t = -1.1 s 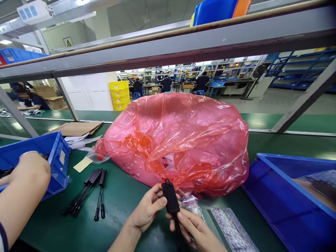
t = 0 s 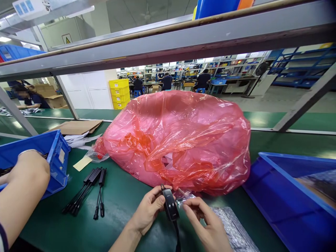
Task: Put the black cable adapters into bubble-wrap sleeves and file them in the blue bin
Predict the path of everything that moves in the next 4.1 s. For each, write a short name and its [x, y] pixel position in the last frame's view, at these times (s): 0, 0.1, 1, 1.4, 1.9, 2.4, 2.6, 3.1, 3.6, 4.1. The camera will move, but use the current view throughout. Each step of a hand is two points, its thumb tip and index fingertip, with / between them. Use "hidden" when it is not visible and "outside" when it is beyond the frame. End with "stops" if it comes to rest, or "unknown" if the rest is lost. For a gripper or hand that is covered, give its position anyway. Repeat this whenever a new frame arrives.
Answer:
black cable adapter: [171, 206] [174, 210] [179, 213] [179, 213] [180, 214] [179, 214] [179, 214] [180, 215] [181, 215] [174, 205]
left hand: [165, 196]/[171, 188] [169, 200]/[174, 191] [177, 209]/[180, 198] [178, 211]/[182, 198] [178, 211]/[182, 199] [179, 212]/[182, 199] [179, 213]/[182, 199] [180, 213]/[183, 201] [179, 211]/[183, 199] [169, 196]/[171, 189]
right hand: [184, 207]/[183, 211] [186, 207]/[185, 208] [185, 209]/[182, 209] [186, 209]/[182, 205] [186, 210]/[182, 208] [186, 209]/[182, 206] [186, 209]/[183, 207] [187, 209]/[183, 209] [187, 207]/[184, 205] [198, 193]/[199, 198]

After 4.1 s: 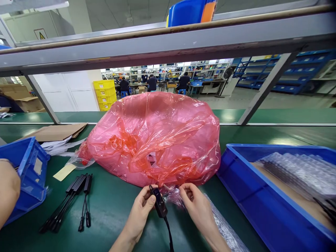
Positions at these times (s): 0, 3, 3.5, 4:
black cable adapter: [160, 203] [194, 226] [209, 242] outside
bubble-wrap sleeve: hidden hidden [152, 229] [214, 239]
right hand: [181, 188]/[182, 192] [206, 248]/outside unknown

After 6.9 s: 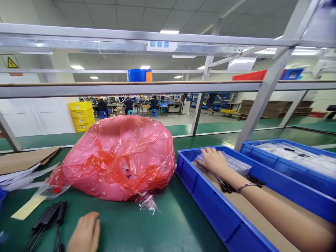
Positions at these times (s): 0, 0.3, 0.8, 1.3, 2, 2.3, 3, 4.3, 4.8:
black cable adapter: [61, 214] [61, 214] [70, 213] [134, 194] [133, 200] [139, 202] [143, 206] [144, 205] [138, 201]
left hand: [90, 220]/[91, 214] [67, 219]/[64, 220] [70, 218]/[69, 220] [135, 196]/[133, 201] [133, 198]/[136, 195] [138, 203]/[142, 193] [143, 209]/[145, 195] [141, 207]/[143, 193] [134, 202]/[136, 191]
right hand: [199, 156]/[202, 151] [180, 122]/[182, 123] [129, 197]/[136, 206] [140, 203]/[138, 219] [139, 211]/[143, 222] [147, 200]/[146, 202] [147, 200]/[145, 200] [151, 198]/[151, 203] [151, 202]/[153, 206]

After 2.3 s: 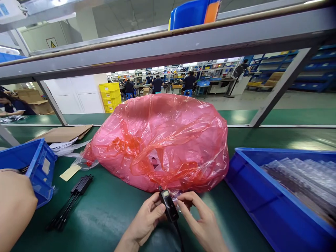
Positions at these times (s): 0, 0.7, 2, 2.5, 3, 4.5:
black cable adapter: [170, 206] [175, 213] [176, 213] [167, 203] [162, 199] [161, 192]
left hand: [167, 205]/[172, 192] [174, 216]/[177, 196] [172, 213]/[174, 193] [162, 202]/[163, 186] [157, 197]/[158, 183] unknown
right hand: [178, 203]/[177, 204] [180, 204]/[176, 203] [185, 203]/[185, 209] [181, 200]/[183, 205] [184, 220]/[184, 222] [165, 211]/[169, 215]

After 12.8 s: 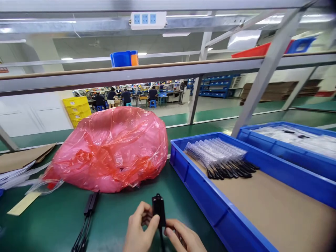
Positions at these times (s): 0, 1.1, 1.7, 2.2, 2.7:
black cable adapter: [159, 211] [168, 232] [166, 233] [158, 228] [131, 231]
left hand: [159, 215]/[154, 221] [163, 235]/[167, 212] [164, 239]/[166, 213] [152, 229]/[154, 209] [125, 229]/[127, 214]

